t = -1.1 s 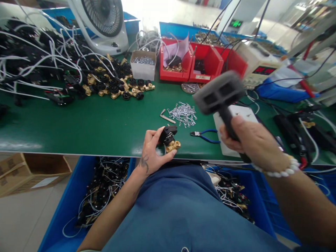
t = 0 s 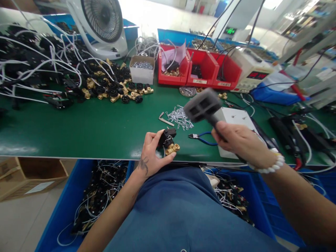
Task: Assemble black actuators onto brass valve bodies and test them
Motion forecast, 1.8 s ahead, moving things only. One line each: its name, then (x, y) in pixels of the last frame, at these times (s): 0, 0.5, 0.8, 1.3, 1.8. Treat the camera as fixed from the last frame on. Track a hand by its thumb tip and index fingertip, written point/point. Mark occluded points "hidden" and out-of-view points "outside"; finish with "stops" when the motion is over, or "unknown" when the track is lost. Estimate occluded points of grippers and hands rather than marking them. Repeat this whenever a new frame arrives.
gray mallet with black handle: (207, 112) (201, 119) (222, 104) (190, 133) (191, 114)
right hand: (212, 123)/(216, 143) (211, 126)/(216, 146) (218, 120)/(216, 143) (199, 139)/(211, 152) (183, 138)/(186, 138)

